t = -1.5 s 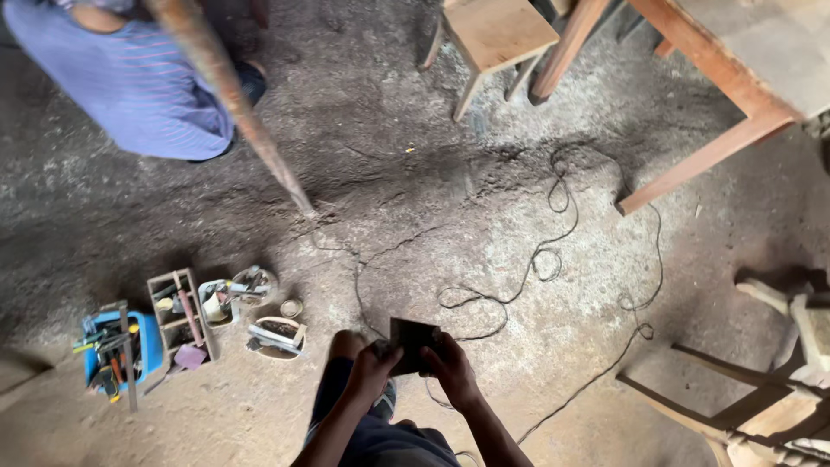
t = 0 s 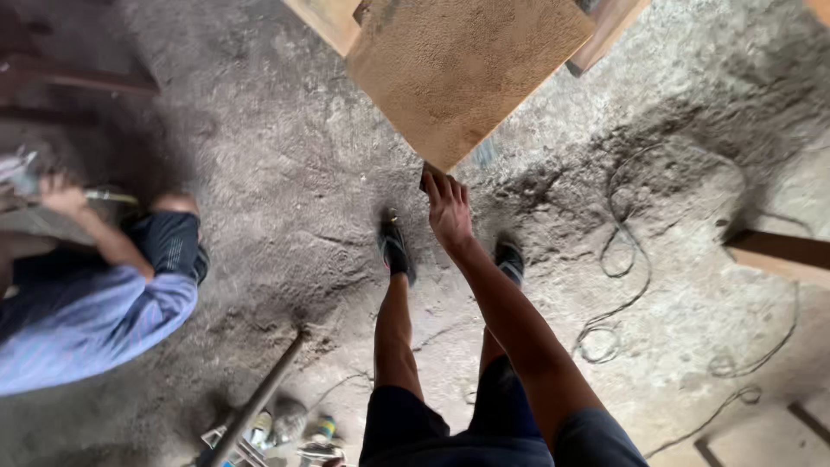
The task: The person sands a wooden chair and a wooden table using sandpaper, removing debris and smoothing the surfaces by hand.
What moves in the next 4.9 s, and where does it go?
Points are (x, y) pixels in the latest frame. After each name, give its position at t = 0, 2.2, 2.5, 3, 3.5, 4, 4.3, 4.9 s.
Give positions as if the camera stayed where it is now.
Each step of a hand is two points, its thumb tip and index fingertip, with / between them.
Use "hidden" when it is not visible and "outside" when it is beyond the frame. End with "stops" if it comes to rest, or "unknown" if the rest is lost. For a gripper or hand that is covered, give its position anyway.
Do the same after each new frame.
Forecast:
dark flat rectangular scraper: (433, 178) outside outside (559, 20) (453, 150) (465, 145) (495, 113) (554, 39)
folded gray sandpaper: hidden hidden hidden hidden (238, 245) (266, 206) (337, 160) (388, 152)
right hand: (434, 196)/(428, 170) (541, 26)/outside outside (554, 25)/outside (447, 157)/(446, 135) (453, 162)/(455, 130) (497, 127)/(488, 92) (556, 50)/(545, 14)

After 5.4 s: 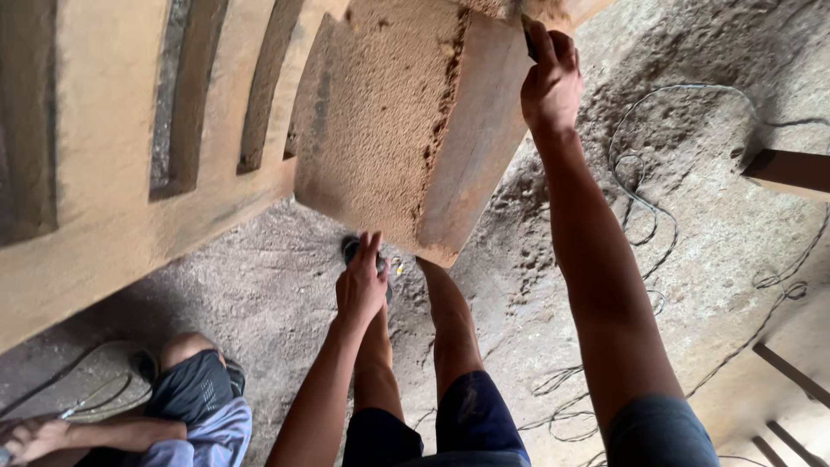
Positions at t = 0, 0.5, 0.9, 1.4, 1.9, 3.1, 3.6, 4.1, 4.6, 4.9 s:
dark flat rectangular scraper: (534, 39) (461, 267) (468, 268) (473, 263) (452, 267) (367, 212) (443, 263) (346, 233) (327, 208) (404, 252)
folded gray sandpaper: (380, 265) (252, 258) (217, 250) (221, 243) (223, 242) (218, 239) (223, 237) (226, 239) (224, 242) (228, 234)
left hand: (386, 264)/(375, 234) (279, 241)/(230, 230) (244, 232)/(182, 226) (233, 226)/(226, 228) (234, 225)/(229, 229) (235, 224)/(196, 216) (238, 224)/(198, 215) (241, 224)/(196, 213) (238, 225)/(194, 214) (243, 223)/(200, 209)
right hand: (542, 49)/(527, 30) (471, 280)/(453, 274) (487, 279)/(455, 281) (493, 273)/(460, 279) (465, 278)/(437, 280) (374, 212)/(362, 193) (444, 275)/(432, 266) (356, 237)/(337, 226) (336, 214)/(329, 200) (410, 266)/(395, 253)

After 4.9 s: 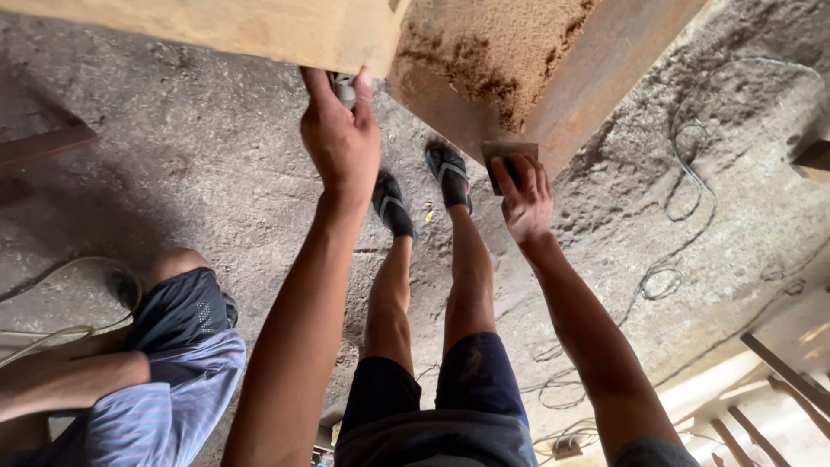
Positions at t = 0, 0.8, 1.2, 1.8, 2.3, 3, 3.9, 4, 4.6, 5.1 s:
dark flat rectangular scraper: (508, 165) (524, 90) (555, 19) outside outside (602, 53) outside outside (533, 105) (461, 95)
left hand: (364, 76)/(316, 45) (364, 77)/(332, 53) (365, 70)/(334, 61) (520, 79)/(546, 40) (517, 76)/(546, 45) (530, 72)/(549, 43) (510, 78)/(547, 47) (513, 78)/(546, 45) (448, 120)/(465, 86) (410, 122)/(415, 94)
right hand: (509, 183)/(500, 164) (518, 102)/(516, 70) (551, 35)/outside outside outside (588, 62)/(592, 31) outside outside (527, 130)/(524, 97) (453, 110)/(453, 76)

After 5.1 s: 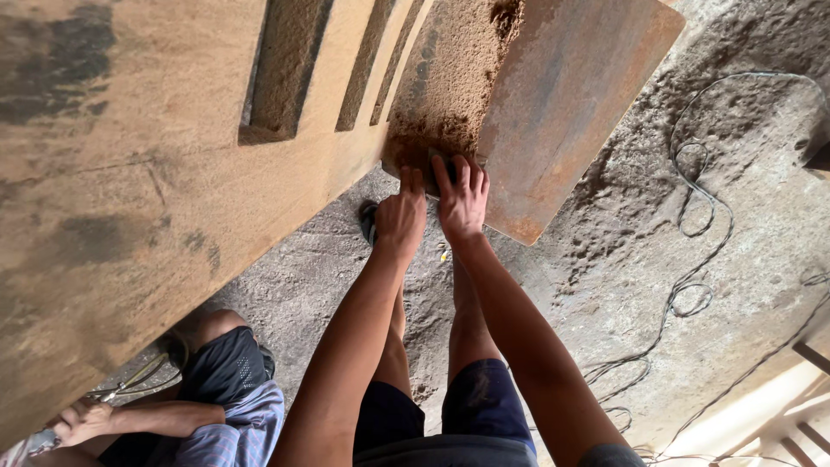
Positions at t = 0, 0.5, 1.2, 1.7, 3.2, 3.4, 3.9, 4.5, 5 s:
dark flat rectangular scraper: (447, 170) (455, 135) (477, 60) (490, 10) (493, 146) (511, 90) outside (464, 177) (421, 177)
left hand: (406, 197)/(408, 171) (406, 197)/(413, 168) (408, 208)/(411, 171) (413, 202)/(411, 168) (411, 199)/(413, 166) (410, 198)/(412, 166) (412, 200)/(412, 172) (401, 207)/(411, 174) (372, 240)/(370, 209)
right hand: (443, 183)/(438, 156) (454, 149)/(445, 117) (481, 76)/(468, 37) (503, 35)/outside (486, 162)/(480, 133) (507, 105)/(499, 76) outside (467, 194)/(447, 180) (427, 198)/(406, 180)

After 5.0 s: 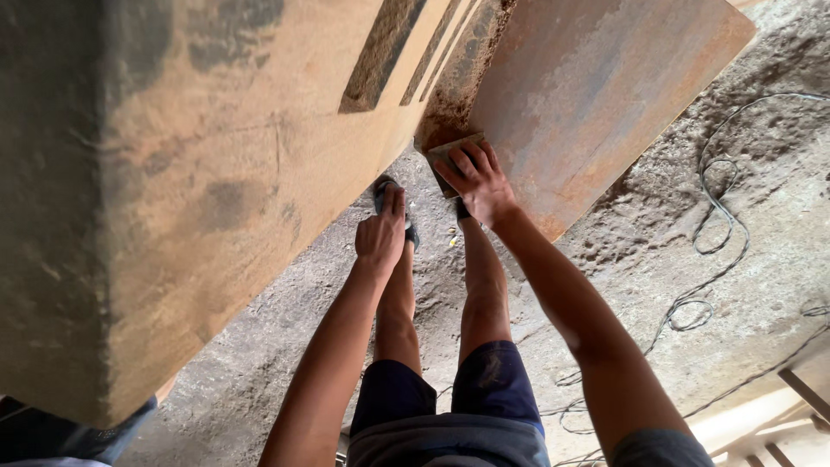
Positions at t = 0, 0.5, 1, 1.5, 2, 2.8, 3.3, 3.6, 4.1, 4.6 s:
dark flat rectangular scraper: (455, 162) (448, 160) (451, 148) (462, 127) (465, 112) (456, 92) (455, 58) (468, 72) (460, 64) (459, 65)
left hand: (394, 219)/(396, 187) (411, 221)/(402, 196) (407, 226)/(408, 190) (416, 208)/(425, 170) (431, 181)/(438, 146) stops
right hand: (457, 184)/(439, 162) (442, 168)/(432, 143) (456, 158)/(441, 135) (467, 137)/(449, 114) (480, 116)/(455, 98) (464, 105)/(437, 81) (449, 72)/(440, 38) (469, 78)/(456, 54) (465, 77)/(452, 43) (463, 81)/(450, 44)

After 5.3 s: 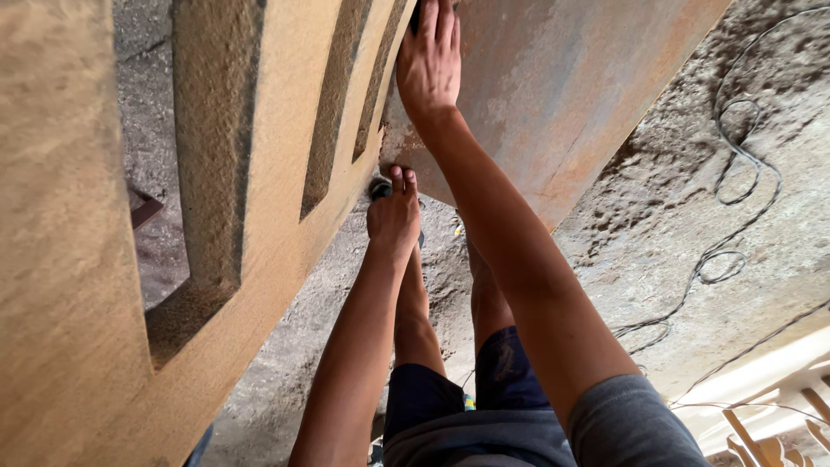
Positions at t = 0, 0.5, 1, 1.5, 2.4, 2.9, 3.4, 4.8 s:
dark flat rectangular scraper: (420, 16) (417, 12) (440, 11) (464, 11) outside outside (442, 20) (511, 5)
right hand: (417, 41)/(416, 8) (419, 32)/(414, 9) (442, 15)/outside (479, 26)/outside outside unknown

